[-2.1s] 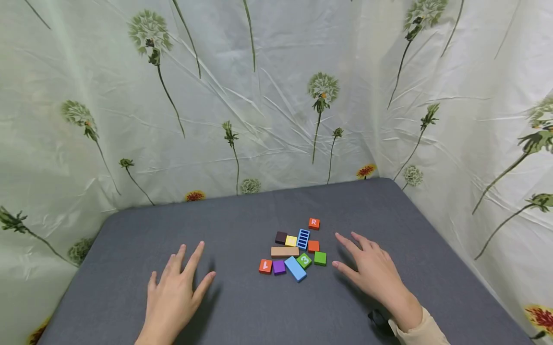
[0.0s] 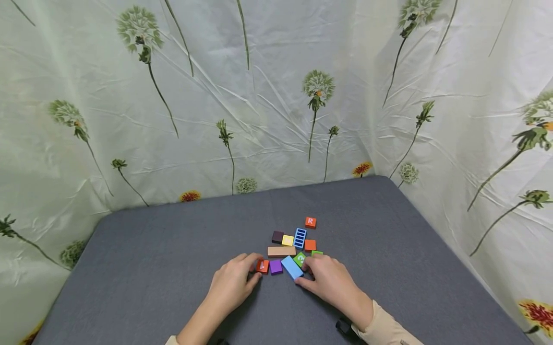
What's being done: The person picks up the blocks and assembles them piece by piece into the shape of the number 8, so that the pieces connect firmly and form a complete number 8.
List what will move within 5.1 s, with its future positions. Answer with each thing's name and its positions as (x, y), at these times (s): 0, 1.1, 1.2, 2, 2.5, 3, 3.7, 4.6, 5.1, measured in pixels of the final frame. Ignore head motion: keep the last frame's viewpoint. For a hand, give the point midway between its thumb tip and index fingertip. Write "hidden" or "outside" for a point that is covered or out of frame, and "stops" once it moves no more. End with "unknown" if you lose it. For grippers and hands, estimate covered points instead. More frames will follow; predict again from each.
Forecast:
red block with number 1: (263, 265) (262, 275) (262, 276) (266, 285) (265, 286) (265, 288) (267, 292) (268, 297) (263, 302)
light blue rectangular block: (292, 267) (292, 268) (292, 268) (291, 271) (289, 271) (288, 273) (287, 276) (285, 280) (284, 286)
left hand: (259, 270) (257, 279) (257, 281) (261, 291) (260, 291) (260, 294) (262, 299) (264, 304) (260, 310)

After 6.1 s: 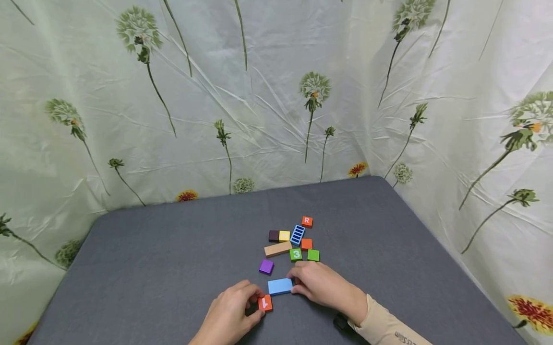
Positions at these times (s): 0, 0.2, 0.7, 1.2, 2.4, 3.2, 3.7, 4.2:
right hand: (287, 290) (287, 290) (287, 289) (287, 288) (311, 261) stops

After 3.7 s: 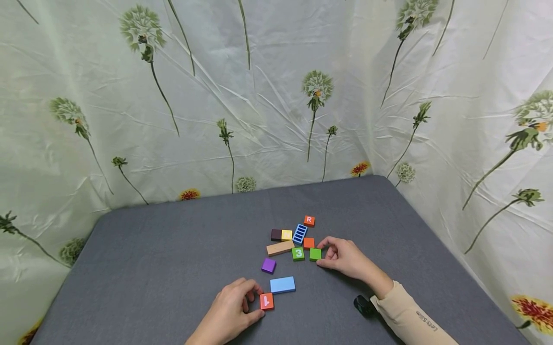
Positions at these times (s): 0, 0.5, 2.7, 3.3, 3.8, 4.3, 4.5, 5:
plain green block: (315, 255) (316, 256) (302, 296) stops
right hand: (316, 258) (316, 260) (303, 300) stops

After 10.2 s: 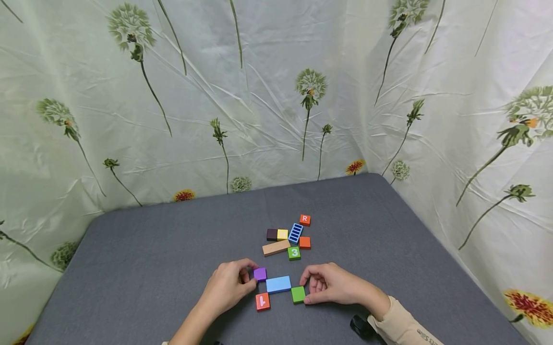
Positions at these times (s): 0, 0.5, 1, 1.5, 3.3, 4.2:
right hand: (301, 297) (301, 297) (301, 296) (302, 295) (304, 253) (296, 255)

